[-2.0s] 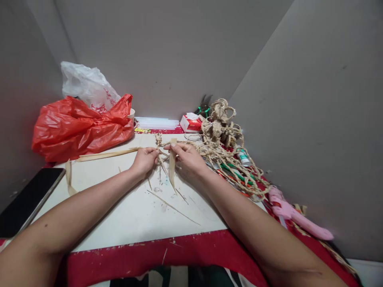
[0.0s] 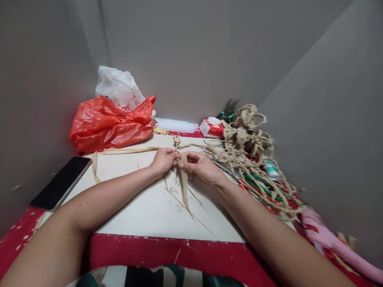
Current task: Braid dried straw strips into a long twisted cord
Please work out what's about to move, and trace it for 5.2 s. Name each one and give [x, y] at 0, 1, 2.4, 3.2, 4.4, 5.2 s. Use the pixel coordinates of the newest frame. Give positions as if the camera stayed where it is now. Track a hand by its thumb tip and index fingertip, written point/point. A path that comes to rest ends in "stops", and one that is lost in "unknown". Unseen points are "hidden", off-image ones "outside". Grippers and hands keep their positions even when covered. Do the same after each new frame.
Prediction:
flat dried straw strip: [184, 182] [200, 178] [178, 185] [171, 190] [180, 159] [198, 156]
right hand: [178, 166]/[177, 159] [184, 155]/[184, 154] [176, 164]/[181, 166] [174, 163]/[177, 167] [178, 172]/[181, 177] [198, 137]/[201, 136]

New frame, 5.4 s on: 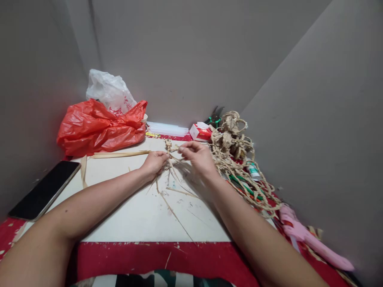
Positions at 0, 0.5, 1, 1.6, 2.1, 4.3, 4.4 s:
right hand: [180, 149]/[183, 149] [173, 157]/[175, 160] [174, 158]/[174, 155] [171, 160]/[170, 166] [167, 163]/[167, 167] [169, 160]/[171, 163] [171, 159]/[175, 162]

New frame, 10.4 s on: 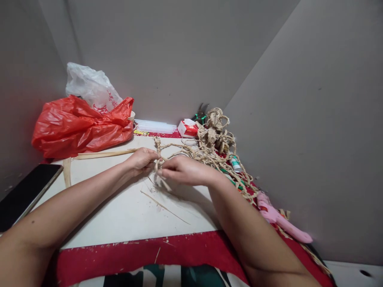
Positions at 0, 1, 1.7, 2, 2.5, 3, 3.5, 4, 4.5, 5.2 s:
braided straw cord: [159, 150] [162, 150] [170, 143] [169, 144] [169, 144] [168, 146] [166, 145] [164, 147] [163, 147] [159, 150]
wide dried straw strip: [67, 174] [67, 174] [67, 174] [67, 174] [67, 174] [67, 174] [67, 174] [67, 174] [68, 184] [105, 165]
thin straw sliver: [165, 207] [165, 207] [165, 207] [165, 207] [165, 207] [165, 207] [166, 212] [134, 202] [105, 194] [105, 194]
thin straw sliver: [176, 194] [176, 194] [176, 194] [176, 194] [176, 194] [176, 194] [163, 194] [137, 186] [116, 178] [116, 178]
left hand: [163, 158]/[159, 161] [164, 158]/[163, 162] [163, 179]/[166, 178] [168, 199]/[176, 193] [159, 189]/[161, 191] [160, 206]/[167, 196] [149, 206]/[152, 210] unknown
right hand: [161, 170]/[170, 177] [162, 154]/[168, 161] [173, 143]/[182, 150] [172, 143]/[181, 151] [171, 143]/[179, 151] [169, 144]/[178, 152] [168, 147]/[178, 154] [166, 149]/[175, 156] [165, 150]/[173, 157] [162, 154]/[170, 161]

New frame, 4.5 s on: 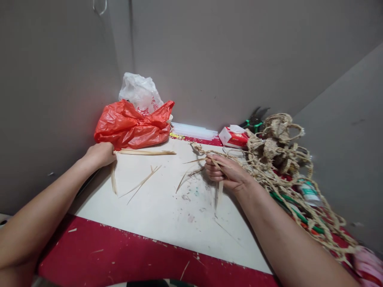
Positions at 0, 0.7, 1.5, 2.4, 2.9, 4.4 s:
braided straw cord: [203, 152] [198, 154] [195, 157] [198, 155] [201, 153] [205, 149]
wide dried straw strip: [114, 171] [149, 160] [204, 197] [203, 197] hidden [158, 227]
left hand: [117, 157]/[110, 158] [151, 148]/[148, 146] [194, 166]/[194, 170] [197, 171]/[194, 171] [201, 150]/[197, 152] [197, 154]/[193, 157]
right hand: [206, 155]/[214, 164] [201, 160]/[210, 168] [194, 164]/[200, 173] [194, 167]/[204, 174] [197, 165]/[202, 171] [203, 151]/[201, 160]

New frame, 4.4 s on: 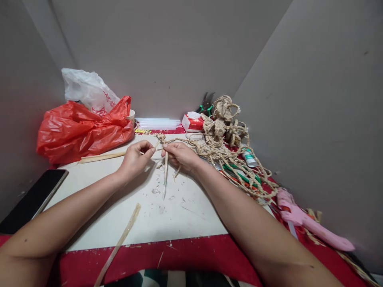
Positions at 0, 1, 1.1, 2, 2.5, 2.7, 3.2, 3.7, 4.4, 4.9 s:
left hand: [156, 150]/[154, 154] [160, 151]/[156, 163] [160, 152]/[157, 162] [154, 157]/[155, 156] [158, 154]/[155, 156] [157, 154]/[156, 158] [154, 158]/[155, 158] [156, 157]/[155, 156] [159, 160]/[159, 168] [161, 162]/[157, 167]
right hand: [162, 145]/[163, 155] [161, 146]/[168, 156] [160, 146]/[168, 156] [159, 149]/[169, 157] [160, 153]/[170, 161] [157, 156]/[163, 163] [156, 158]/[166, 159] [156, 157]/[163, 159] [158, 162]/[161, 168] [163, 163]/[167, 170]

